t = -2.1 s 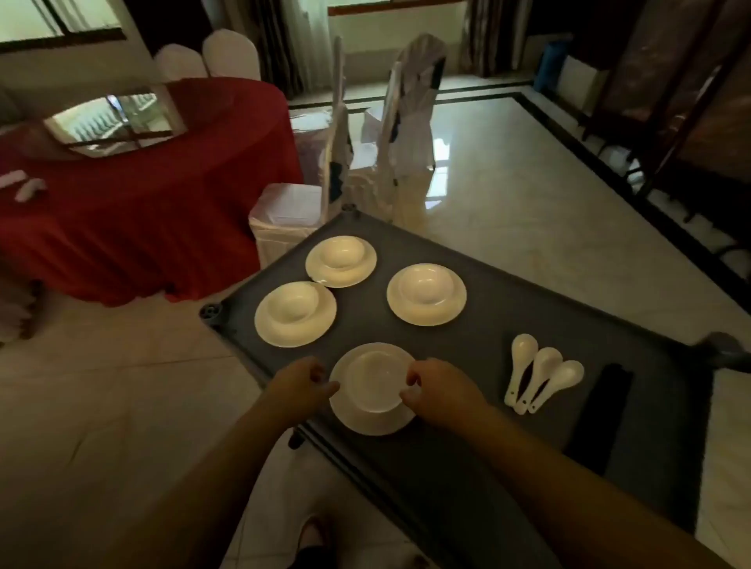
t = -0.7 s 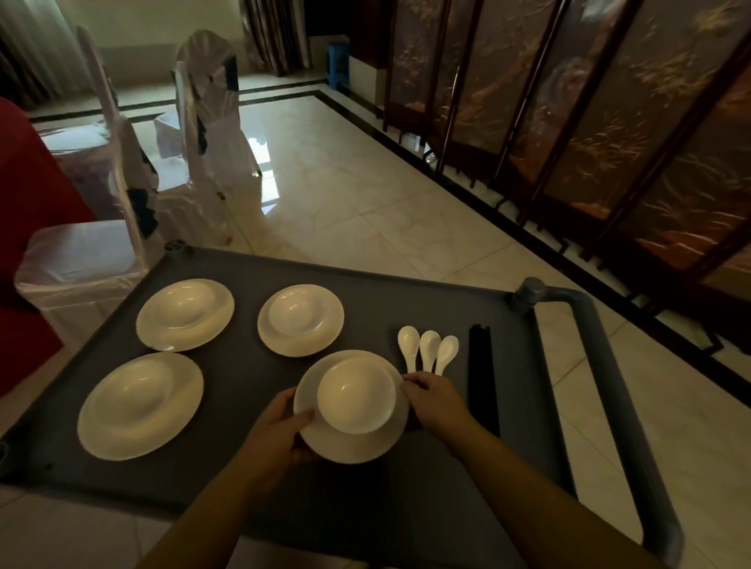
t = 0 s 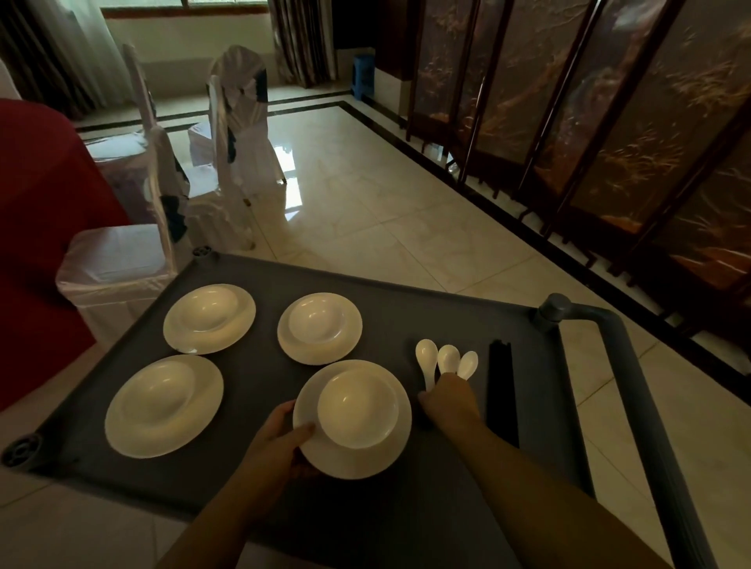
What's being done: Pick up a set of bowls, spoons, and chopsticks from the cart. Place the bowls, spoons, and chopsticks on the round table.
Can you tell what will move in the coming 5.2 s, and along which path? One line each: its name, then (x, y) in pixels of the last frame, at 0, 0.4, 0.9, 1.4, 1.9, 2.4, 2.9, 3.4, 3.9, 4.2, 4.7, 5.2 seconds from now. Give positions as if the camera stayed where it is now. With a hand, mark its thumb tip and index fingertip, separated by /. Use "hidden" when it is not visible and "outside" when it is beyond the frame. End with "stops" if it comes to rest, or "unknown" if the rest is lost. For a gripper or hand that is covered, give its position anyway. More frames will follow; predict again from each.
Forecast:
white bowl on saucer: (354, 417) (356, 416) (380, 410) (401, 414) (391, 418) (393, 419) (384, 415) (266, 459) outside outside hidden hidden
white ceramic spoon: (427, 364) (429, 365) (483, 378) (511, 404) (508, 421) (505, 420) (493, 380) (341, 372) outside outside hidden hidden
pair of black chopsticks: hidden hidden hidden hidden (508, 391) (513, 396) (498, 349) (312, 342) outside outside hidden hidden
left hand: (313, 427)/(309, 405) (316, 426)/(311, 403) (338, 419)/(337, 395) (361, 420)/(358, 397) (351, 425)/(348, 401) (352, 426)/(349, 403) (343, 430)/(336, 407) (203, 521)/(195, 499) outside unknown
right hand: (423, 396)/(433, 395) (426, 398)/(437, 395) (464, 411)/(471, 418) (513, 434)/(516, 447) (503, 448)/(516, 456) (507, 448)/(520, 458) (490, 409)/(491, 425) (336, 402)/(334, 418) outside outside unknown

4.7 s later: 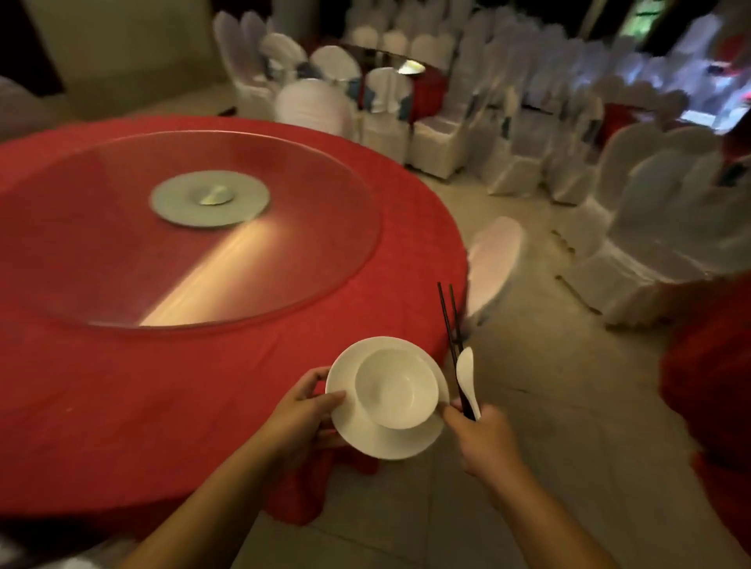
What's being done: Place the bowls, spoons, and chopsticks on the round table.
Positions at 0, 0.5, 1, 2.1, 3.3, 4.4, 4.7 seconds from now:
white bowl on saucer: (390, 394) (243, 365) (120, 371) outside (8, 387) stops
white ceramic spoon: (467, 379) (298, 315) (169, 308) (44, 348) (73, 343) (33, 384) (37, 401)
pair of black chopsticks: (454, 344) (276, 292) (140, 291) (21, 326) (58, 340) outside (5, 395)
left hand: (343, 397)/(347, 378) (195, 385)/(185, 369) (54, 405)/(55, 388) outside outside outside outside
right hand: (441, 408)/(446, 412) (284, 343)/(289, 349) (174, 340)/(185, 343) (37, 377)/(40, 381) (62, 358)/(47, 378) (1, 401)/(1, 414) outside/(0, 432)

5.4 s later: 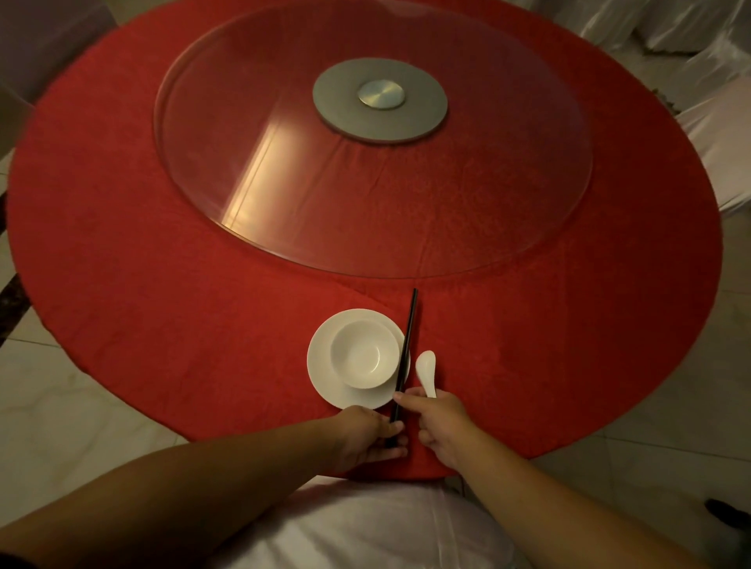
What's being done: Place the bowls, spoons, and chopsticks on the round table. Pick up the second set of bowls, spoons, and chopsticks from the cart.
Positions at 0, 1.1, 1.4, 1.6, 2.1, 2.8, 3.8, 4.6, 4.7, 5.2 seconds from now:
white bowl on saucer: (360, 357) (360, 357) (360, 357) (360, 357) (359, 356) (359, 357) (358, 358) (367, 382) (367, 382) hidden
white ceramic spoon: (427, 373) (425, 371) (446, 356) (425, 337) (407, 331) (367, 356) (364, 353) (391, 361) (391, 361) hidden
pair of black chopsticks: (405, 364) (404, 364) (401, 380) (401, 380) (401, 380) (401, 380) (401, 380) (401, 380) (401, 380) hidden
left hand: (402, 429)/(405, 432) (406, 431)/(401, 440) (344, 425)/(337, 425) (313, 364)/(306, 375) (323, 356)/(325, 338) (325, 357)/(325, 340) (327, 358)/(327, 342) (473, 333)/(469, 330) (569, 342)/(563, 335) outside
right hand: (395, 397)/(404, 399) (398, 393)/(405, 396) (420, 377)/(424, 381) (406, 363)/(409, 365) (394, 363)/(392, 360) (384, 356)/(384, 356) (380, 356)/(392, 349) (519, 355)/(526, 359) (612, 368)/(617, 369) outside

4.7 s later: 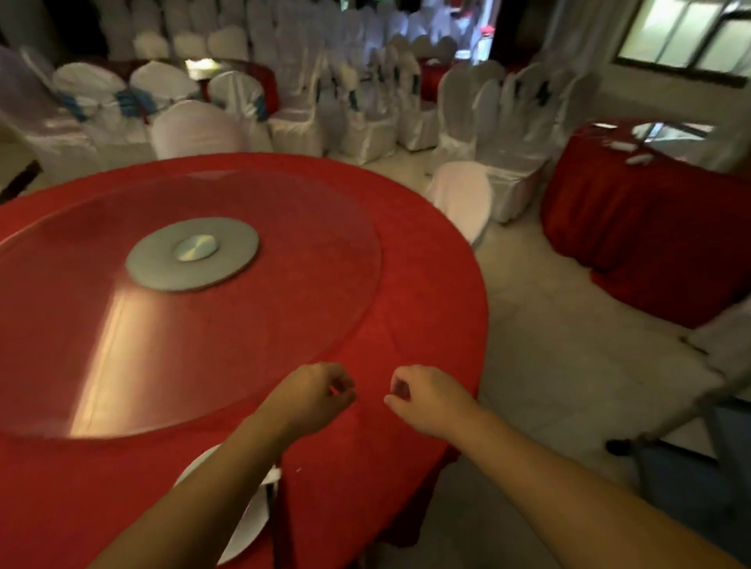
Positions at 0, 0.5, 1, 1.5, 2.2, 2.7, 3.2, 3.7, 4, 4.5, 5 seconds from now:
left hand: (363, 389)/(361, 385) (651, 360)/(635, 355) outside outside outside outside outside outside outside outside outside
right hand: (394, 393)/(402, 392) (705, 365)/(710, 367) outside outside outside outside outside outside outside outside outside

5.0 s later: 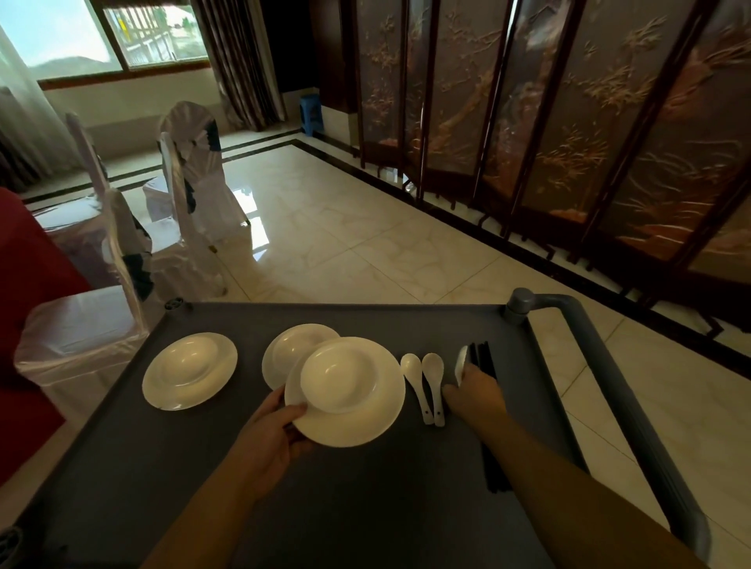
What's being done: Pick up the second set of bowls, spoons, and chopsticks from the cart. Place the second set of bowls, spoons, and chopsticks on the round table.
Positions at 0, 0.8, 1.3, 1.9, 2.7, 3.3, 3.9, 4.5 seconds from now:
white bowl on saucer: (344, 388) (377, 392) (367, 397) (366, 399) (301, 419) outside hidden hidden
white ceramic spoon: (461, 364) (503, 400) (506, 399) (505, 395) (377, 343) outside hidden hidden
pair of black chopsticks: hidden hidden (488, 389) (488, 390) (351, 323) outside hidden hidden
left hand: (307, 410)/(302, 382) (339, 409)/(335, 376) (329, 415)/(325, 383) (329, 419)/(325, 389) (263, 454)/(255, 426) outside unknown
right hand: (454, 389)/(464, 379) (495, 442)/(505, 430) (501, 439)/(511, 429) (496, 437)/(508, 425) (368, 364)/(371, 381) outside unknown

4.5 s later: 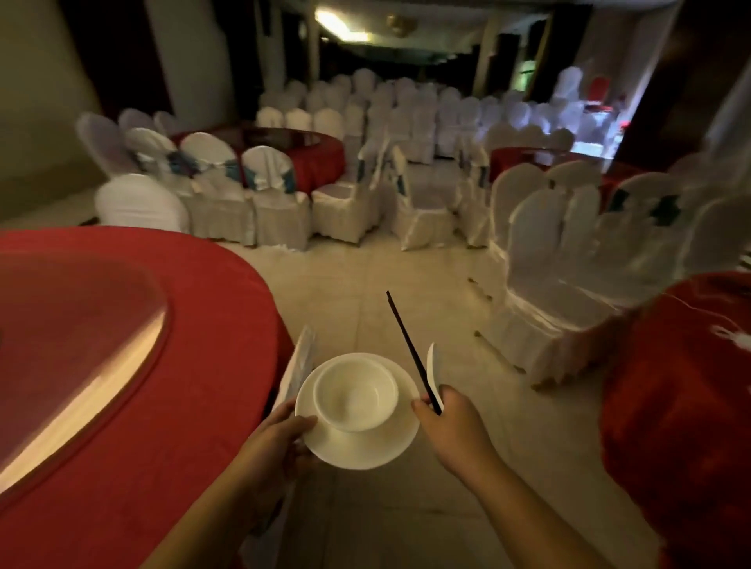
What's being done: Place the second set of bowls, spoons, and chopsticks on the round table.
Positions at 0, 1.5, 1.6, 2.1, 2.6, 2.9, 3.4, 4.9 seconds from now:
white bowl on saucer: (357, 406) (180, 374) (183, 381) (199, 387) stops
white ceramic spoon: (433, 373) (185, 334) (185, 343) (200, 355) (206, 345) (206, 337) (210, 338) (232, 358)
pair of black chopsticks: (413, 352) (167, 341) (167, 351) (184, 364) (184, 350) (207, 346) (205, 345) (210, 365)
left hand: (315, 426)/(322, 401) (173, 404)/(153, 406) (178, 409)/(156, 414) (196, 410)/(173, 412) (171, 423)/(159, 437) (210, 371)/(209, 372) (254, 353)/(258, 349) (252, 371)/(251, 366)
right hand: (416, 400)/(418, 408) (204, 350)/(211, 349) (204, 356)/(210, 353) (218, 365)/(224, 362) (213, 353)/(225, 356) (208, 347)/(215, 358) (210, 345)/(212, 362) (237, 372)/(239, 374)

